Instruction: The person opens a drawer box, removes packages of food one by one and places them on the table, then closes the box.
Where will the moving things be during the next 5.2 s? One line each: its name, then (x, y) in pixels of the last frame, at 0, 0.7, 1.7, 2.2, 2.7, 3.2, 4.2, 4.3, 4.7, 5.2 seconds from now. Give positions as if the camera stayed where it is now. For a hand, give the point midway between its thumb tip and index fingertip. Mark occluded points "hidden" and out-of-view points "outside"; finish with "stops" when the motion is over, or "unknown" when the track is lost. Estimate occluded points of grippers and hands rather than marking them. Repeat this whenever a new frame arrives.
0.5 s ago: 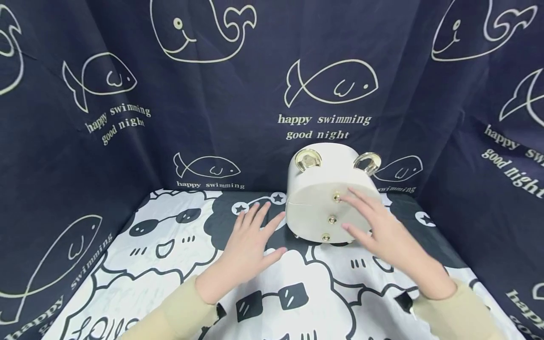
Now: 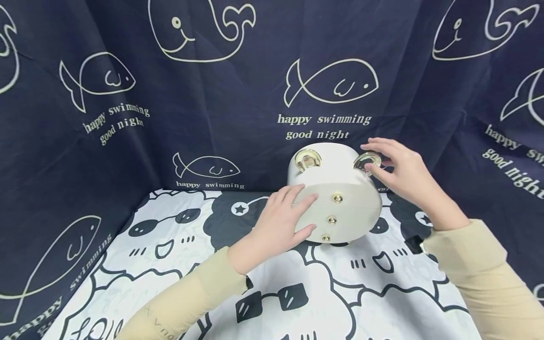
white arched top drawer with gold knob: (337, 195) (337, 195) (338, 195) (337, 195) (337, 195) (336, 194) (337, 199) (337, 200) (339, 206) (341, 213)
left hand: (321, 211) (348, 208) (350, 201) (350, 200) (351, 201) (351, 203) (353, 217) (354, 219) (356, 226) (362, 237)

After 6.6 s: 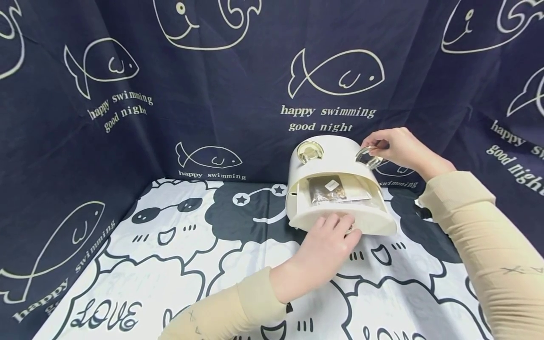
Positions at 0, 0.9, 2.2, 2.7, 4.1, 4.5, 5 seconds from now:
clear plastic food packet: (337, 189) (337, 189) (342, 191) (342, 190) (347, 184) (350, 183) (355, 186)
left hand: (359, 237) (332, 193) (328, 206) (329, 201) (339, 176) (339, 171) (342, 172)

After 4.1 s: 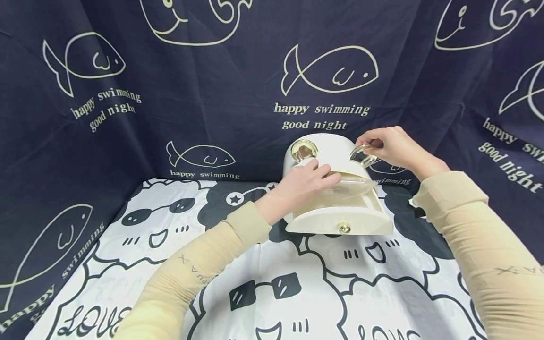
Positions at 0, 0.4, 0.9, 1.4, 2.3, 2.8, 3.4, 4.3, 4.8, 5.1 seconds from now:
clear plastic food packet: (343, 186) (345, 184) (351, 187) (358, 184) (327, 158) (296, 153) (268, 155) (250, 161) (251, 167) (254, 171)
left hand: (333, 176) (333, 170) (337, 172) (340, 165) (305, 140) (275, 134) (249, 138) (238, 148) (241, 157) (244, 162)

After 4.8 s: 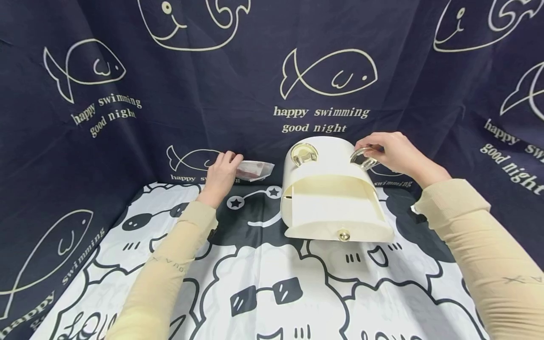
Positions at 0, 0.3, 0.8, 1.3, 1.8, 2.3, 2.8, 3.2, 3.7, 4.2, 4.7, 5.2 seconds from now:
clear plastic food packet: (251, 171) (255, 176) (257, 182) (256, 184) (252, 191) (251, 193) (249, 196) stops
left hand: (240, 160) (244, 166) (248, 174) (248, 178) (244, 185) (247, 192) (249, 200) (250, 205) (245, 209) (249, 207) (253, 204) (261, 200)

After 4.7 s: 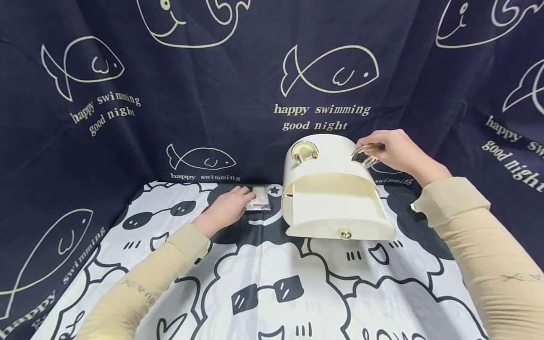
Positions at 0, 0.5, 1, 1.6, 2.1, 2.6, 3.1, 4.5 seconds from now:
left hand: (254, 203) (262, 198) (292, 203) (327, 223) (346, 234) (352, 236) (354, 238) (355, 226)

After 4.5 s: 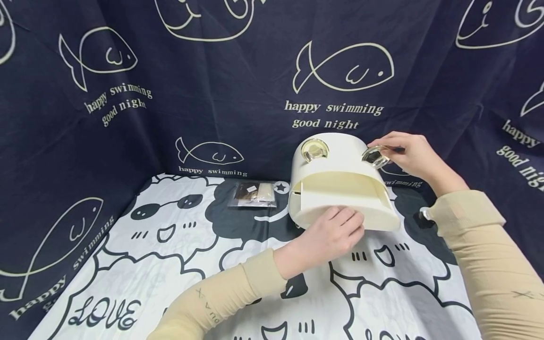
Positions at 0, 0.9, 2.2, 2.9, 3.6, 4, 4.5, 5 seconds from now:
white arched top drawer with gold knob: (345, 205) (343, 192) (342, 186) stops
left hand: (364, 227) (360, 211) (356, 197) (355, 194) (355, 207) (350, 216) stops

